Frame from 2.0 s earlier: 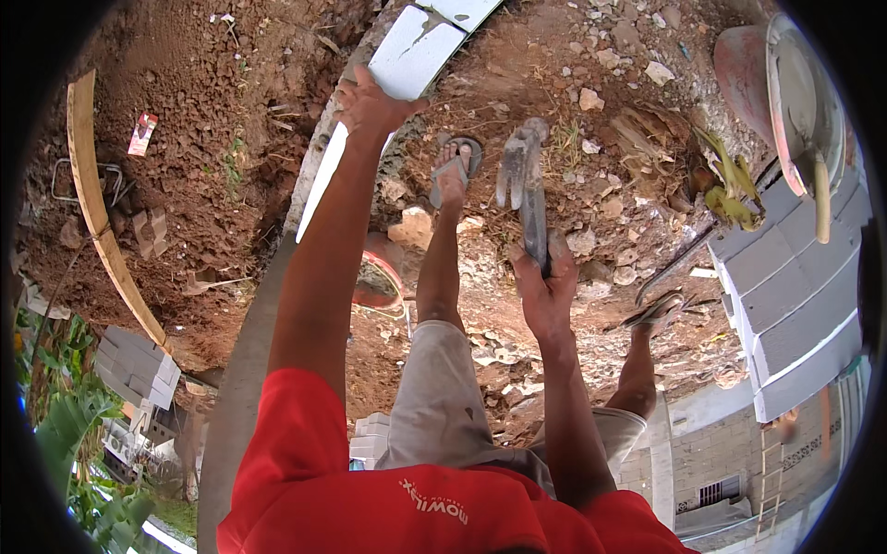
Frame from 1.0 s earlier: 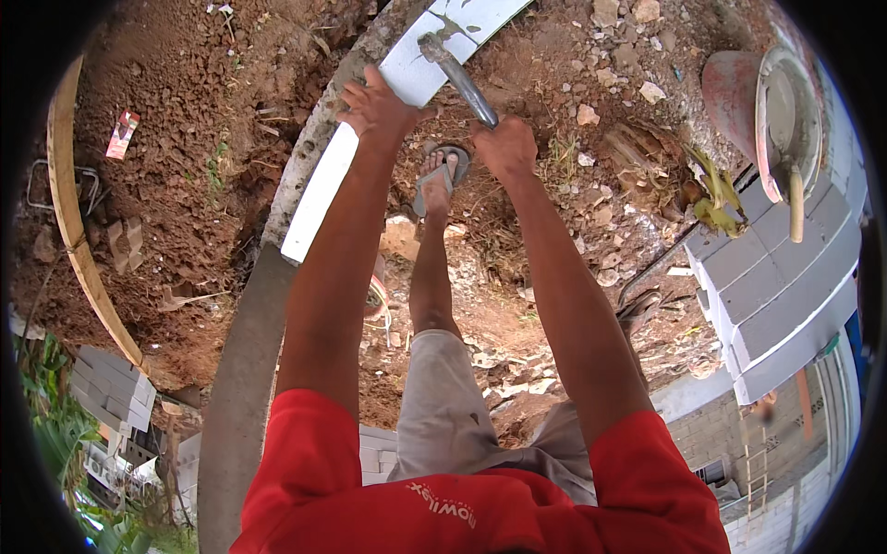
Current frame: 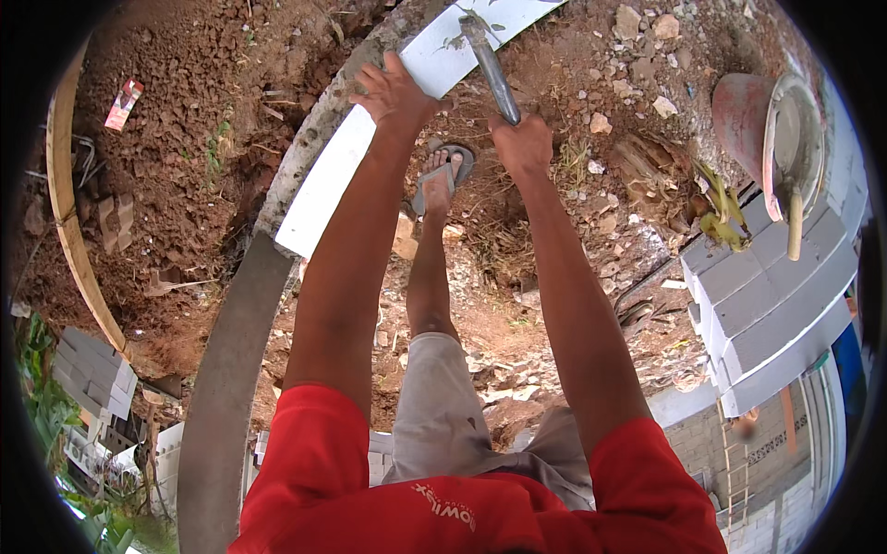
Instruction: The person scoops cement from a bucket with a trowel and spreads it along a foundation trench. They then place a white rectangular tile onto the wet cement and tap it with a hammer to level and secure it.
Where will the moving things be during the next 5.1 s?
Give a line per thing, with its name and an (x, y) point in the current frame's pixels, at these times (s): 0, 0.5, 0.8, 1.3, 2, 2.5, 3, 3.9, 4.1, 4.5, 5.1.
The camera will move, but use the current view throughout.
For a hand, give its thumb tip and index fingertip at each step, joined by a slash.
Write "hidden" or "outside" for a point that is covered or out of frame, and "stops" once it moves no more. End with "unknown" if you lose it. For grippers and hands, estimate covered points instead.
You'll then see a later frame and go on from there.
metal claw hammer: (491, 69) (500, 65) (482, 85) (415, 161) (391, 176) (389, 180) (393, 182) (476, 93) (477, 94) (477, 91) (516, 73)
left hand: (450, 101)/(394, 56) (438, 87)/(384, 39) (407, 165)/(351, 128) (342, 194)/(310, 171) (322, 190)/(321, 172) (324, 191)/(314, 173) (331, 193)/(318, 176) (424, 86)/(381, 71) (426, 87)/(383, 72) (427, 90)/(385, 76) (475, 31)/(437, 12)
right hand: (498, 121)/(506, 128) (511, 121)/(529, 129) (495, 140)/(506, 148) (437, 197)/(448, 193) (417, 203)/(423, 182) (420, 208)/(423, 189) (424, 205)/(429, 192) (482, 142)/(487, 152) (482, 139)/(488, 148) (485, 137)/(493, 147) (520, 124)/(529, 119)

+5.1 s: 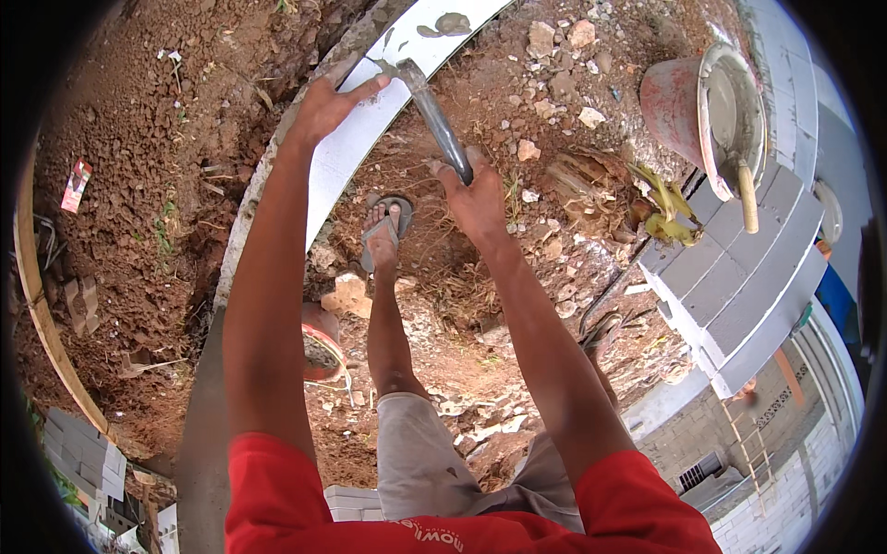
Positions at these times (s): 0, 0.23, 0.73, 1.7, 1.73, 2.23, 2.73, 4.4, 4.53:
metal claw hammer: (432, 116) (454, 77) (456, 82) outside outside (523, 1) (526, 26) (405, 263) (377, 286)
left hand: (386, 81)/(352, 66) (405, 45)/(370, 64) (409, 50)/(371, 58) (441, 7)/outside (440, 7)/outside (437, 8)/outside (436, 3)/outside (299, 200)/(282, 159) (310, 214)/(288, 168)
right hand: (443, 168)/(453, 160) (457, 127)/(464, 135) (456, 126)/(467, 133) (520, 57)/(525, 60) (524, 50)/(528, 55) (513, 49)/(524, 57) (515, 68)/(522, 81) (404, 310)/(408, 309) (371, 314)/(375, 315)

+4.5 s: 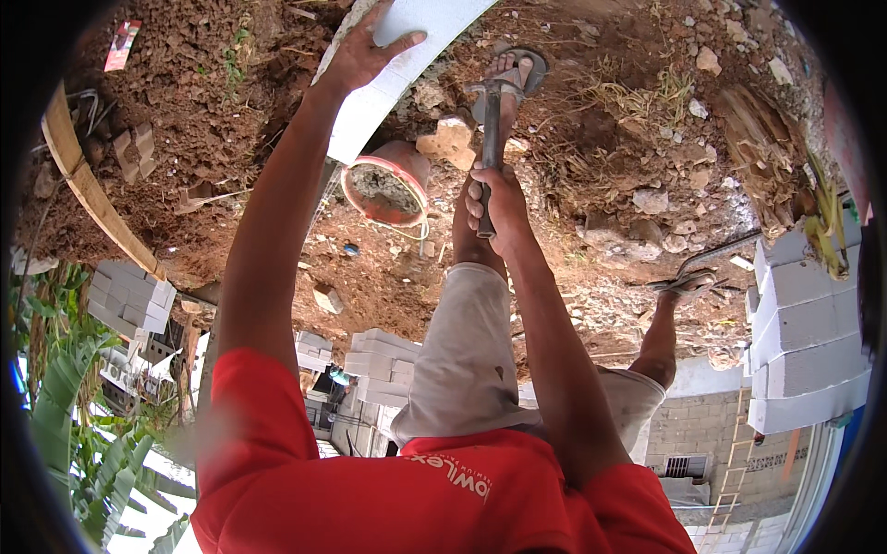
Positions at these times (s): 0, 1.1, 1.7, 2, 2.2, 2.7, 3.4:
metal claw hammer: (492, 138) (410, 137) (563, 80) (534, 3) (530, 4) (606, 38) (728, 248)
left hand: (426, 40)/outside (426, 33)/outside (488, 23)/outside (480, 21)/outside (480, 22)/outside (487, 25)/outside (410, 203)/(398, 189)
right hand: (477, 168)/(480, 170) (403, 150)/(399, 162) (531, 153)/(546, 149) (533, 73)/(550, 70) (533, 75)/(552, 69) (604, 120)/(616, 125) (713, 277)/(716, 270)

